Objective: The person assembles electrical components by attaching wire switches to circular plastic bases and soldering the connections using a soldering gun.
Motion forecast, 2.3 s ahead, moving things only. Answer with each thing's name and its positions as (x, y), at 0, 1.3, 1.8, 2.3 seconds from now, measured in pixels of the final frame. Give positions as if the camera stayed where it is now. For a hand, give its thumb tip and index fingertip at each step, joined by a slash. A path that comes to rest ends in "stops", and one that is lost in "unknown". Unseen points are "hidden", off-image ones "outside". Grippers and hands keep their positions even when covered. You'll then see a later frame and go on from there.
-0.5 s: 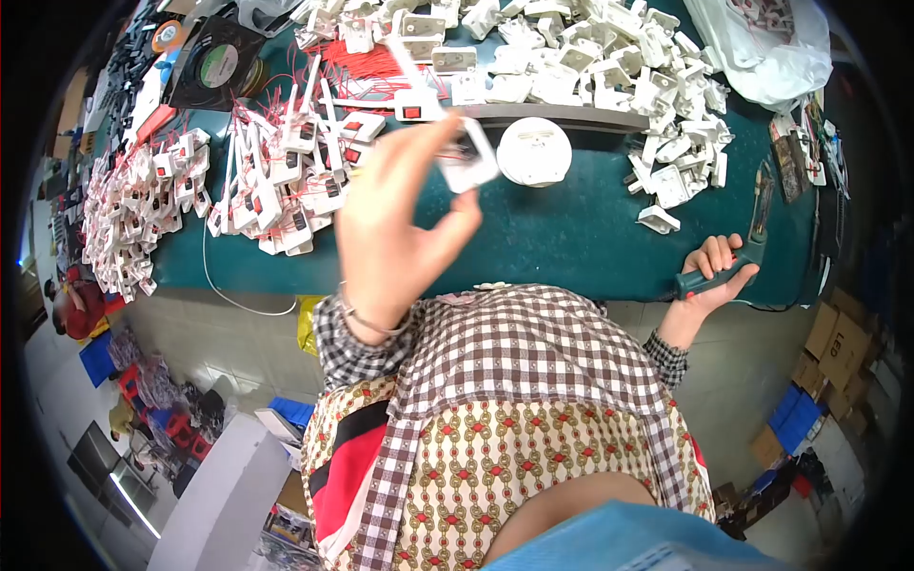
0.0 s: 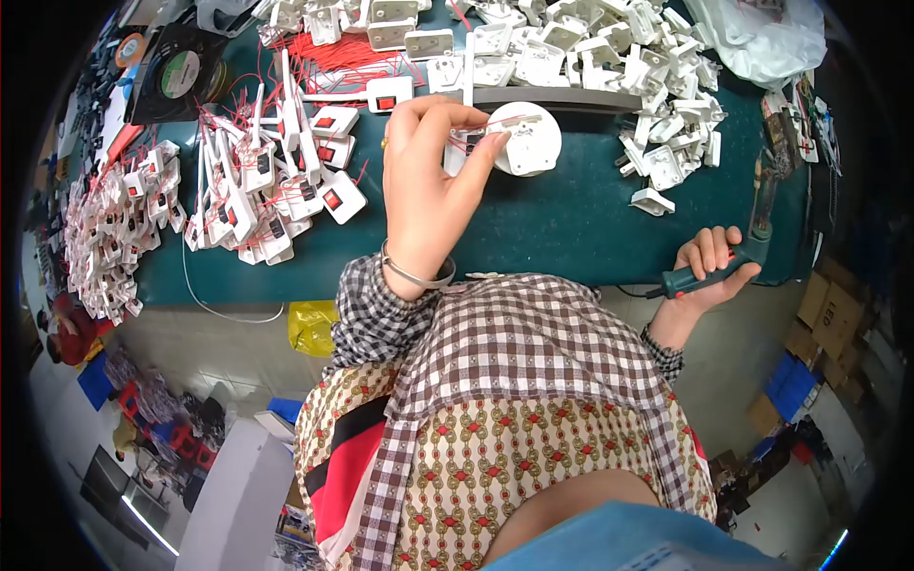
white rocker switch with long stem and red wires: (461, 140) (509, 122) (520, 125) (520, 130)
teal soldering gun: (751, 248) (658, 172) (679, 191) (698, 210)
left hand: (492, 138)/(475, 121) (535, 150)/(535, 150) (539, 148)/(541, 149) (548, 155)/(540, 158)
right hand: (759, 274)/(735, 237) (684, 216)/(617, 166) unknown

